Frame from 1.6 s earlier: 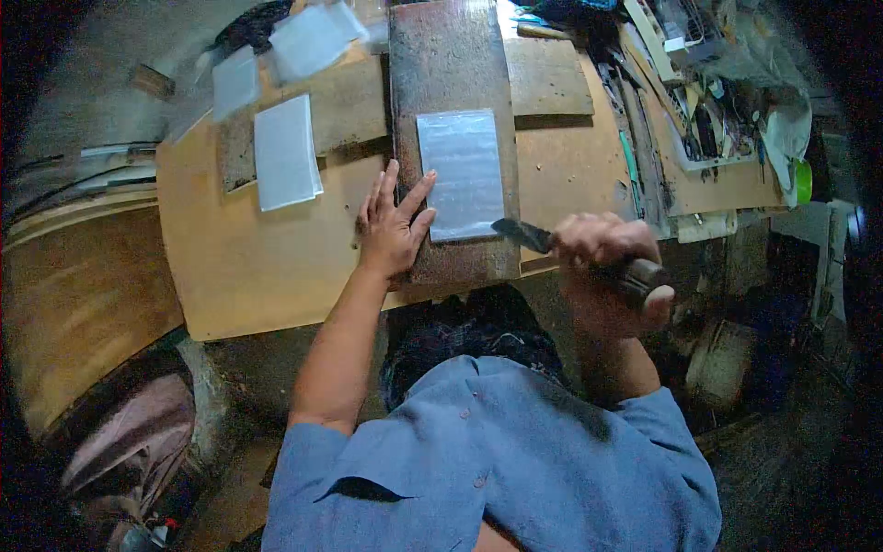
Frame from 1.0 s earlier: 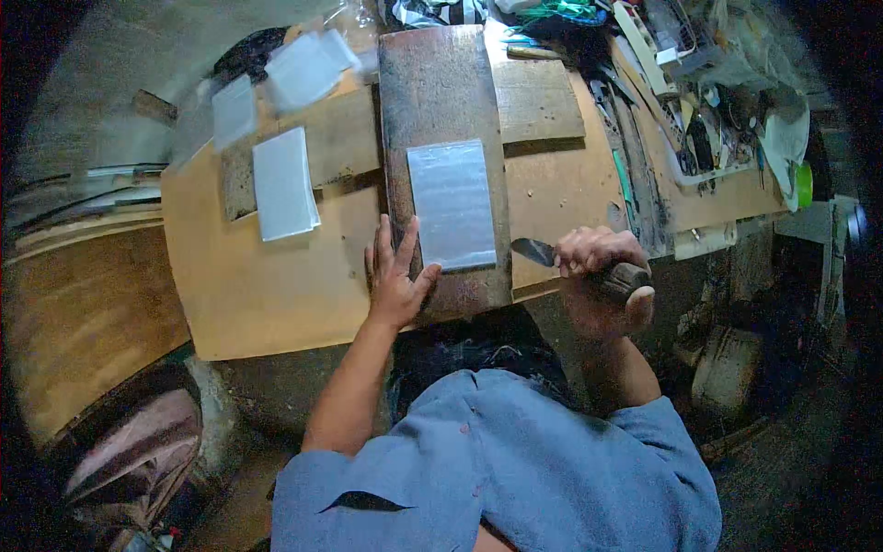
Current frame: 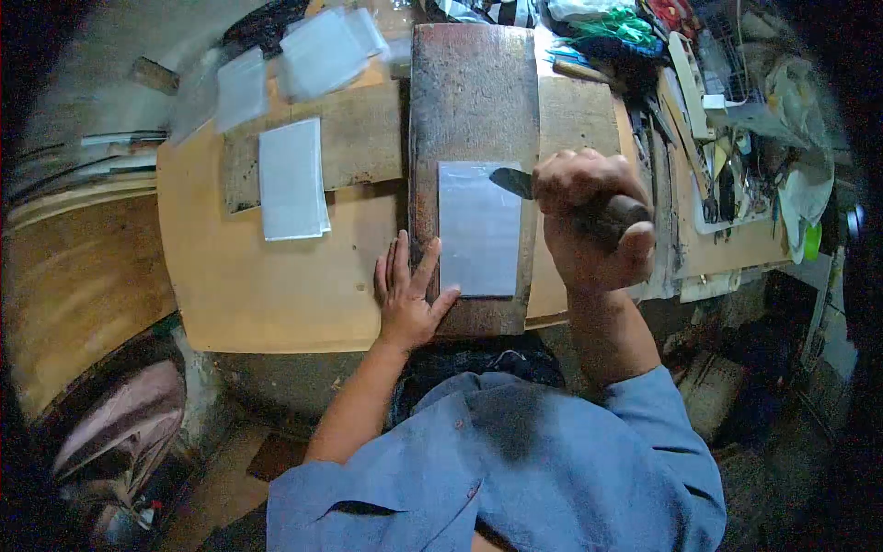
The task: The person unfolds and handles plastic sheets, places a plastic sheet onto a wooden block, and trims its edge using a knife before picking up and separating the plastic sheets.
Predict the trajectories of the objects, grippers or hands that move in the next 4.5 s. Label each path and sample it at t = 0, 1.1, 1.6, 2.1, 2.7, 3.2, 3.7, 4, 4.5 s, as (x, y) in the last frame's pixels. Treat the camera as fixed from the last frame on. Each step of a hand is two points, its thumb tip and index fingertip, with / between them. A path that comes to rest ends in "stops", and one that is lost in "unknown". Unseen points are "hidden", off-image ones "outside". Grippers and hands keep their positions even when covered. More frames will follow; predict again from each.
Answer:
knife with wooden handle: (555, 196) (625, 212) (586, 225) (569, 237) (570, 228) (567, 229) hidden hidden hidden
flat folded stack of plastic sheets: hidden (486, 226) (449, 223) (250, 207) (271, 196) stops
right hand: (654, 251)/(580, 184) (603, 201)/(627, 189) (543, 207)/(555, 187) (524, 225)/(532, 198) (529, 211)/(542, 173) (512, 216)/(550, 172) (368, 129)/(377, 83) (255, 93)/(249, 68) (250, 70)/(245, 52)

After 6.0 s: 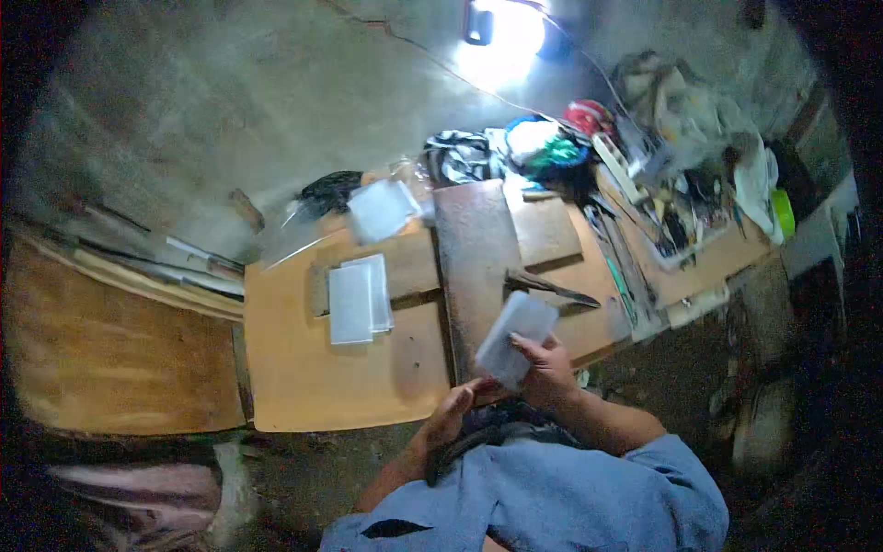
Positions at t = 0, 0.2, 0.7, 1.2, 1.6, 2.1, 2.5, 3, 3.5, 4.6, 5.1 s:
bundle of long translucent plastic sheets: (516, 338) (497, 349) (542, 309) (571, 317) (510, 342) (487, 360) (444, 365) (450, 372) (515, 360) (480, 357) (447, 370)
left hand: (472, 390)/(495, 381) (457, 366)/(491, 356) (467, 359)/(444, 352) (485, 364)/(453, 347) (467, 350)/(491, 342) (473, 356)/(479, 346) (407, 371)/(426, 355) (413, 373)/(430, 355) (449, 366)/(484, 373) (434, 349)/(455, 329) (367, 367)/(386, 338)
right hand: (513, 343)/(515, 330) (511, 366)/(506, 352) (555, 317)/(547, 299) (572, 324)/(569, 307) (515, 364)/(516, 343) (510, 347)/(501, 334) (538, 398)/(531, 372) (513, 415)/(506, 395) (536, 352)/(537, 342) (524, 374)/(527, 347) (560, 365)/(539, 349)

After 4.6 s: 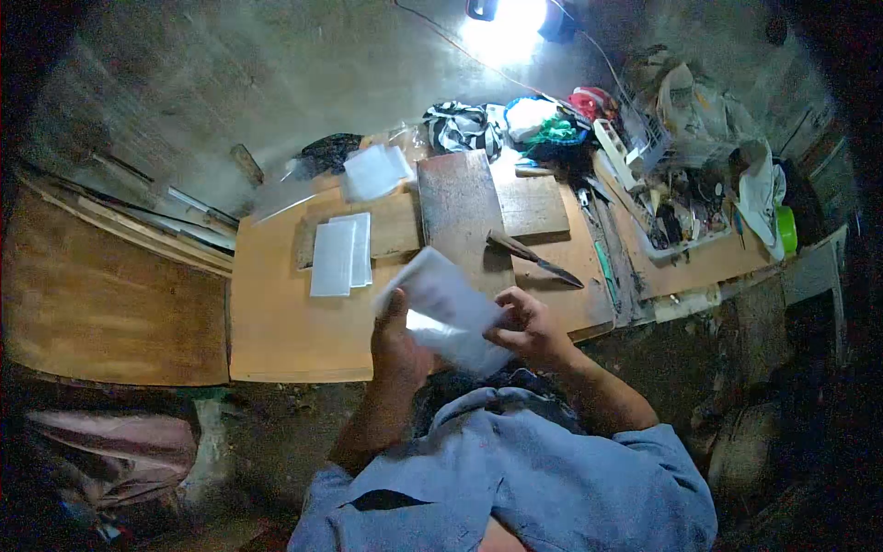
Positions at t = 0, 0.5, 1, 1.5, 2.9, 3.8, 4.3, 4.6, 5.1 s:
bundle of long translucent plastic sheets: (444, 312) (408, 317) (348, 351) (346, 366) (350, 375) (350, 381) stops
left hand: (394, 291)/(420, 277) (328, 305)/(351, 280) (302, 331)/(298, 313) (295, 341)/(289, 321) (294, 351)/(286, 331) (297, 353)/(289, 337) stops
right hand: (489, 335)/(495, 309) (521, 323)/(502, 306) (488, 397)/(475, 368) (478, 419)/(460, 385) (484, 426)/(465, 390) (469, 423)/(451, 409) (460, 435)/(451, 427) (455, 442)/(454, 437) (462, 425)/(460, 422)

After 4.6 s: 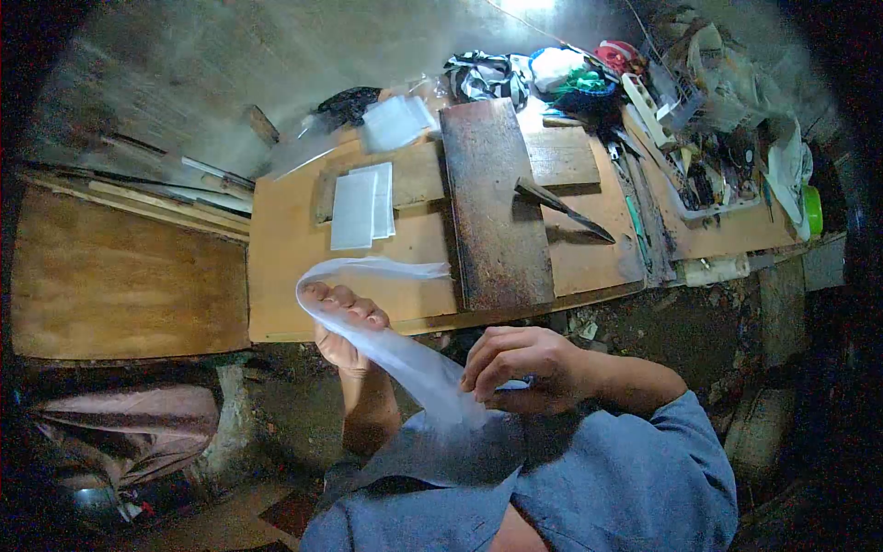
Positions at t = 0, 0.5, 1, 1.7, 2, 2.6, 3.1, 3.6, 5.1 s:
bundle of long translucent plastic sheets: (370, 341) (371, 339) (370, 329) (376, 323) (376, 325) (371, 328) (368, 328) (362, 330) (373, 313)
left hand: (310, 311)/(304, 294) (315, 308)/(310, 291) (313, 304)/(309, 284) (312, 292)/(312, 276) (311, 297)/(311, 281) (305, 302)/(301, 286) (306, 300)/(300, 285) (302, 300)/(298, 288) (304, 292)/(309, 276)
right hand: (486, 403)/(486, 397) (494, 383)/(492, 380) (511, 349)/(507, 343) (494, 386)/(481, 376) (494, 379)/(485, 362) (506, 371)/(498, 355) (496, 382)/(487, 334) (522, 369)/(520, 344) (502, 353)/(506, 344)

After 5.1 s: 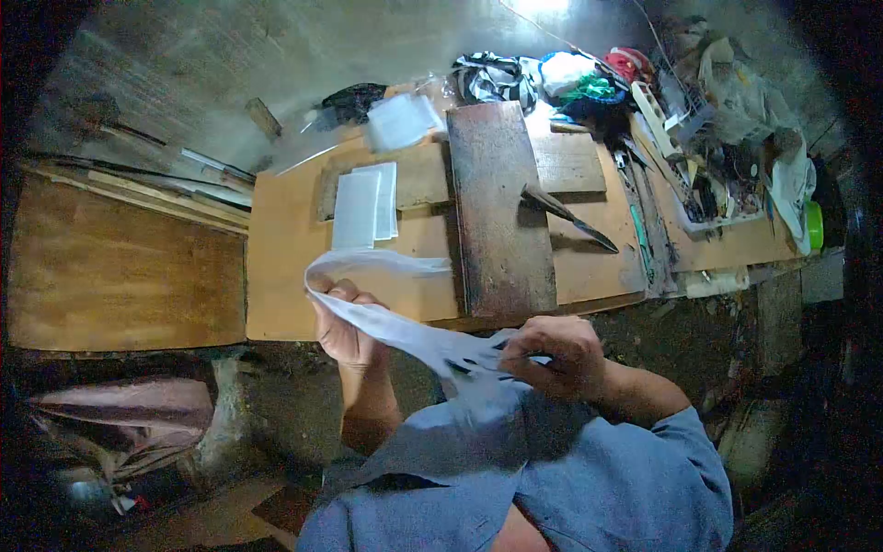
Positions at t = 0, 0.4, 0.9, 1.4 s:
bundle of long translucent plastic sheets: (379, 323) (390, 276) (358, 256) (473, 269)
left hand: (307, 298)/(313, 282) (313, 271)/(335, 239) (289, 260)/(305, 243) (446, 233)/(454, 216)
right hand: (509, 367)/(513, 358) (576, 325)/(585, 314) (696, 253)/(704, 245) (474, 227)/(453, 206)

